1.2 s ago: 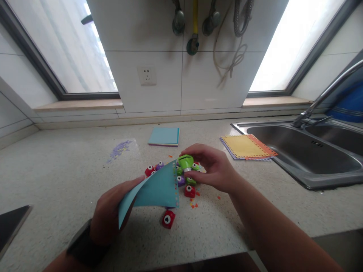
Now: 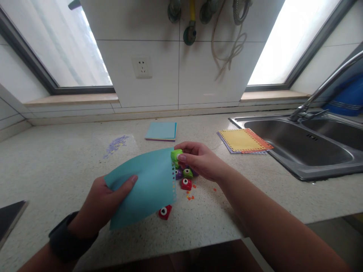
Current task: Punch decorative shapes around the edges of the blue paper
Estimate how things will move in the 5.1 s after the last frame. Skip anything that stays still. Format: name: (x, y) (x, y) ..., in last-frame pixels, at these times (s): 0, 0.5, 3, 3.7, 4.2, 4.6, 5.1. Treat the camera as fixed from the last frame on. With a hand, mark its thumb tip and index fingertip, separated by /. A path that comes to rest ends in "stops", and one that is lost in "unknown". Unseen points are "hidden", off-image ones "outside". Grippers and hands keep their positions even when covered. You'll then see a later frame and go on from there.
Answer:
left hand: (137, 177)/(133, 188) (139, 177)/(135, 186) (141, 180)/(135, 192) (142, 180)/(136, 191) (142, 180)/(135, 194) (142, 180)/(135, 194) (141, 184)/(134, 193)
right hand: (177, 158)/(173, 151) (179, 152)/(176, 150) (177, 156)/(177, 152) (177, 155)/(177, 153) (176, 156)/(178, 154) (177, 159)/(179, 155) (177, 163)/(183, 156)

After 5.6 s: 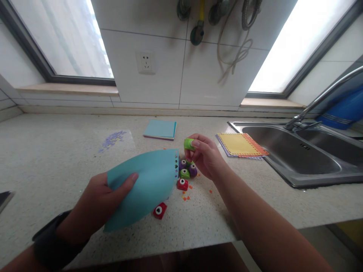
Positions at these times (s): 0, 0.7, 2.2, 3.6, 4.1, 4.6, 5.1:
light blue paper sheet: (143, 181) (141, 171) (137, 160) (181, 221) (165, 183) (153, 177) (148, 175)
green craft punch: (189, 144) (189, 144) (177, 153) stops
right hand: (190, 141)/(189, 143) (188, 142)/(188, 144) (180, 140)/(179, 149) (195, 177)/(192, 161) (195, 183)/(196, 176) (186, 171)/(184, 165) (180, 164)/(178, 159)

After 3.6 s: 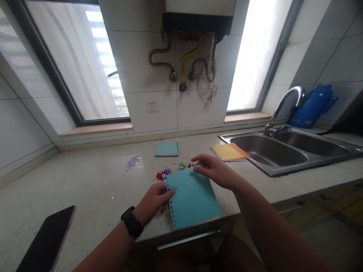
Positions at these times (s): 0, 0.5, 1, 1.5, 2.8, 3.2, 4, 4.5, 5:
light blue paper sheet: (192, 196) (179, 180) (171, 177) (168, 177) (152, 174) (151, 173) (152, 170) stops
left hand: (177, 191)/(176, 195) (169, 182)/(169, 182) (175, 195)/(174, 207) (174, 197)/(167, 215) (166, 184)/(160, 206) (165, 185)/(159, 206) (164, 182)/(158, 202) (161, 180)/(158, 201) (158, 179)/(158, 201)
right hand: (195, 169)/(192, 163) (197, 176)/(197, 174) (190, 169)/(189, 167) (186, 166)/(185, 164) (196, 170)/(194, 170) (199, 177)/(194, 172) (195, 176)/(194, 172) stops

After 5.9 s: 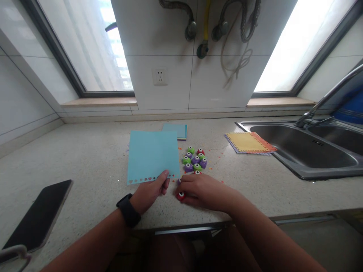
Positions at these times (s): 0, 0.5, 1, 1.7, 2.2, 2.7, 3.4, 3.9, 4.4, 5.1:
light blue paper sheet: (154, 156) (162, 161) (164, 164) stops
red craft punch: (181, 196) (198, 181) (196, 190) (196, 190) (191, 192) (190, 193) (191, 193) (193, 193) stops
left hand: (168, 170)/(166, 188) (177, 180)/(178, 197) (179, 187)/(179, 203) (179, 186)/(177, 202) (180, 188)/(175, 203) (181, 188)/(178, 202) (183, 189)/(180, 203) stops
right hand: (184, 200)/(178, 198) (203, 180)/(202, 178) (196, 194)/(195, 186) (194, 195)/(194, 186) (191, 195)/(188, 189) (189, 193)/(188, 195) (189, 193)/(188, 196) (192, 191)/(190, 192) stops

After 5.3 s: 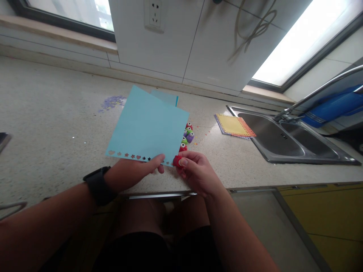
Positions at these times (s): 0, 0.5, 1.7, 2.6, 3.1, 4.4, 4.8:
light blue paper sheet: (149, 127) (150, 127) (150, 128) (151, 129) (152, 130) hidden (146, 136)
red craft punch: (178, 162) (177, 162) (175, 162) (176, 165) (180, 167) (182, 169) (182, 163)
left hand: (166, 157)/(161, 173) (166, 158)/(161, 174) (166, 160)/(161, 176) (167, 163)/(161, 178) (168, 167)/(163, 180) unknown
right hand: (178, 159)/(176, 160) (177, 159)/(175, 160) (174, 160)/(174, 164) (174, 165)/(173, 164) (176, 167)/(177, 166) (172, 175)/(182, 169) (180, 161)/(181, 162)

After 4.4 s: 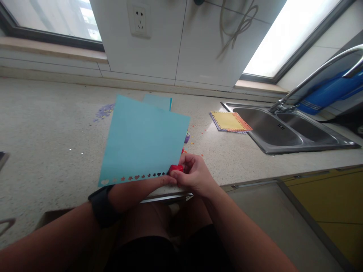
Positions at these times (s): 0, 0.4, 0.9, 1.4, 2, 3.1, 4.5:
light blue paper sheet: hidden (140, 141) (147, 137) (156, 141) (155, 135) stops
red craft punch: (176, 170) (176, 165) (184, 157) (182, 158) stops
right hand: (168, 177)/(179, 170) (175, 163)/(177, 164) (188, 149)/(182, 156) (182, 159)/(180, 160) (199, 144)/(198, 143) (201, 141)/(202, 136) (220, 131)/(208, 134)

